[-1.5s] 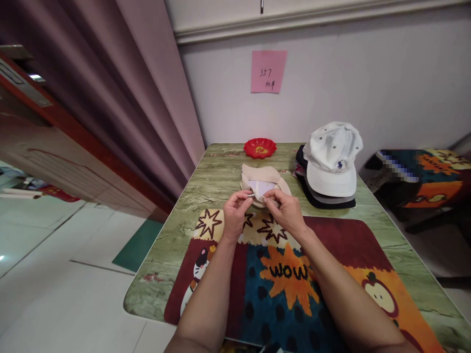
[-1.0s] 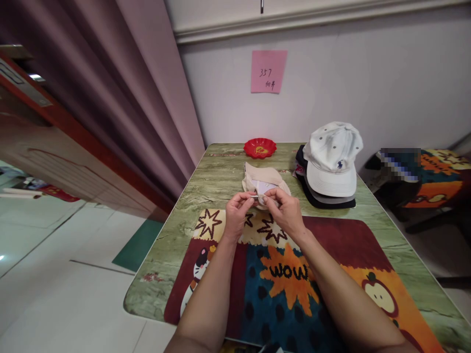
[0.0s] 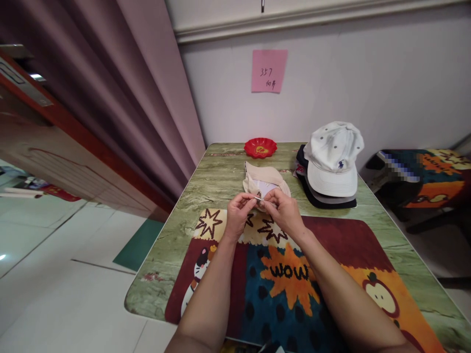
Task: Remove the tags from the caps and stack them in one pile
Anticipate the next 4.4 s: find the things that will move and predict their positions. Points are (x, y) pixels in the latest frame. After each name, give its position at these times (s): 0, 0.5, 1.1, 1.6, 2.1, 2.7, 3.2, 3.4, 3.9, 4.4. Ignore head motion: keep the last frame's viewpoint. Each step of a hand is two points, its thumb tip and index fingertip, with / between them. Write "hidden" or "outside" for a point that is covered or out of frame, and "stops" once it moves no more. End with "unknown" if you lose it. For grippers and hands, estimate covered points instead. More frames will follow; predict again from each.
left hand: (256, 200)/(255, 199) (253, 198)/(252, 197) (257, 201)/(255, 195) (252, 199)/(250, 197) (254, 202)/(254, 199) (259, 202)/(261, 203) (249, 196)/(248, 198) (248, 195)/(247, 199) (253, 198)/(252, 200) (258, 201)/(255, 201)
right hand: (262, 202)/(266, 203) (263, 202)/(265, 202) (262, 201)/(264, 202) (267, 202)/(267, 205) (265, 204)/(265, 208) (262, 203)/(260, 201) (263, 206)/(264, 187) (289, 186)/(282, 183) (262, 203)/(265, 201) (260, 205)/(263, 204)

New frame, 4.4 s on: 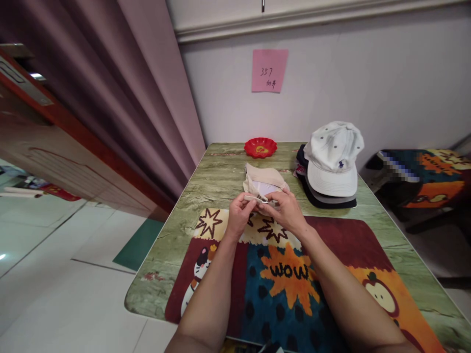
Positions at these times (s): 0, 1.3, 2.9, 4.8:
beige baseball cap: (265, 184) (266, 187) (262, 189) (246, 204)
left hand: (258, 201)/(256, 201) (256, 201)/(254, 196) (239, 200)/(244, 195) unknown
right hand: (260, 205)/(263, 204) (265, 201)/(267, 206) (287, 200)/(280, 198) (278, 204)/(279, 204)

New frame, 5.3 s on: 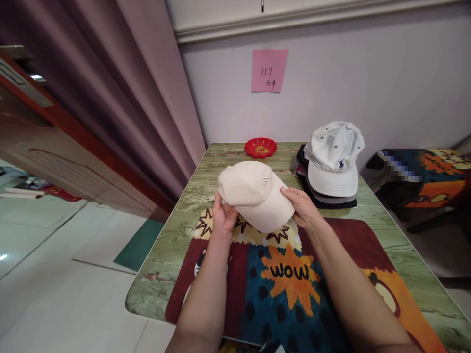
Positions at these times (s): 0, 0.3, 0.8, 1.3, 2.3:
beige baseball cap: (255, 194) (256, 192) (249, 193) (312, 127) (336, 151)
left hand: (217, 191)/(225, 183) (226, 192)/(231, 183) (230, 194)/(232, 184) (229, 191)/(237, 189) (240, 195)/(244, 193)
right hand: (280, 189)/(280, 193) (281, 187)/(281, 187) (280, 185)/(288, 199) (332, 168)/(332, 173) (348, 181)/(367, 182)

